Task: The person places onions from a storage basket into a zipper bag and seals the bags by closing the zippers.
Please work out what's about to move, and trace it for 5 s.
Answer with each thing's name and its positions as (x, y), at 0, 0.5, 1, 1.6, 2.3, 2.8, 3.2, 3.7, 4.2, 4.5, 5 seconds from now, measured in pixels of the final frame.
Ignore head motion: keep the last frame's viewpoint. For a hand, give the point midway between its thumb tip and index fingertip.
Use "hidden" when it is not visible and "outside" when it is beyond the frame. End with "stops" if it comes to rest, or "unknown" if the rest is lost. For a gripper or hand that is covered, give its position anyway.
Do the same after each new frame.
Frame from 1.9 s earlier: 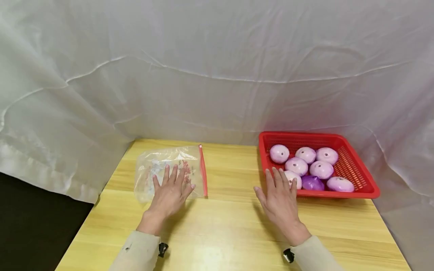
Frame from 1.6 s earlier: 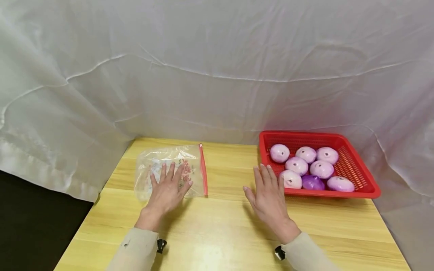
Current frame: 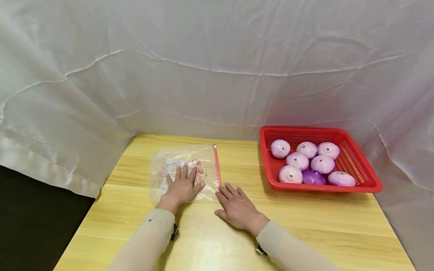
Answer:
clear zipper bag with red zip: (185, 174) (198, 183) (207, 202) (203, 204) (204, 203) (202, 198) (216, 197) (220, 206) (221, 201) (219, 202) (219, 198)
left hand: (201, 174) (214, 185) unknown
right hand: (217, 202) (228, 208) (234, 208) (247, 204) (249, 204) (241, 187) (253, 176) (252, 181) (257, 182) (255, 185) (264, 184)

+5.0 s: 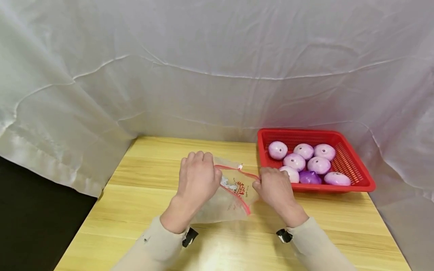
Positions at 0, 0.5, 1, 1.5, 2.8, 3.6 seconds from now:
clear zipper bag with red zip: (218, 195) (217, 202) (218, 204) (216, 204) (215, 202) (214, 201)
left hand: (214, 171) (233, 191) (228, 182) (231, 183) (226, 179) (225, 180)
right hand: (261, 182) (256, 186) (252, 190) (251, 191) (276, 175) (298, 163)

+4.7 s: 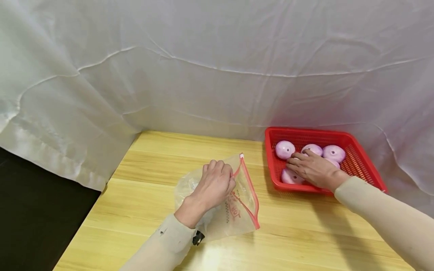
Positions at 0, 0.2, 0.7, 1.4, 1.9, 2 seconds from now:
purple and white onion: (292, 176) (289, 174) (284, 170) (288, 159) (292, 159) (292, 159)
right hand: (295, 168) (293, 166) (288, 162) (293, 158) stops

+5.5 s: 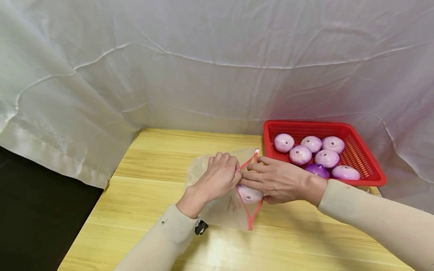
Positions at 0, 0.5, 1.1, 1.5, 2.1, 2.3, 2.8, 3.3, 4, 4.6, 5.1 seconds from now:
clear zipper bag with red zip: (225, 190) (223, 186) (224, 185) (230, 184) (237, 184) (238, 184) (247, 176) (243, 175) (243, 175) (243, 177) (238, 187)
purple and white onion: (250, 192) (239, 187) (239, 187) (238, 179) (242, 177) (243, 177) (249, 172) (243, 169) (244, 169) (244, 170) (237, 180)
left hand: (238, 172) (233, 166) (231, 165) (223, 163) (231, 160) (231, 161) (220, 156) (234, 146) (243, 145) (240, 148) (240, 153)
right hand: (254, 189) (256, 175) (262, 176) (269, 175) (270, 170) (271, 170) (286, 158) (266, 157) (264, 159) (264, 161) (266, 169)

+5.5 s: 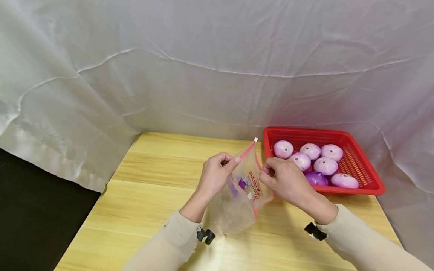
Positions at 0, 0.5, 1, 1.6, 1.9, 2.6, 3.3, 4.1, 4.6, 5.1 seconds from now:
clear zipper bag with red zip: (238, 192) (238, 192) (238, 193) (239, 192) (239, 191) (239, 191) (239, 190) (244, 189) (244, 189) (247, 188)
right hand: (268, 175) (269, 175) (269, 176) (272, 174) (272, 174) (272, 173) (273, 172) (277, 170) (277, 170) (281, 170)

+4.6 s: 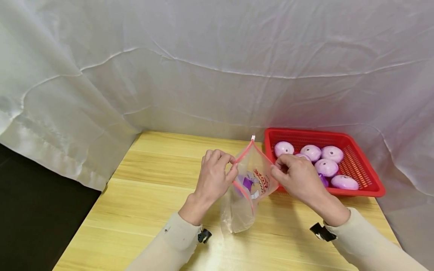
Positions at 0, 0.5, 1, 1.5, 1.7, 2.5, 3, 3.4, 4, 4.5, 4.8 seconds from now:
left hand: (236, 165) (235, 166) (225, 160) (233, 160) (233, 161) (230, 159) (234, 159) (231, 161) (232, 165) stops

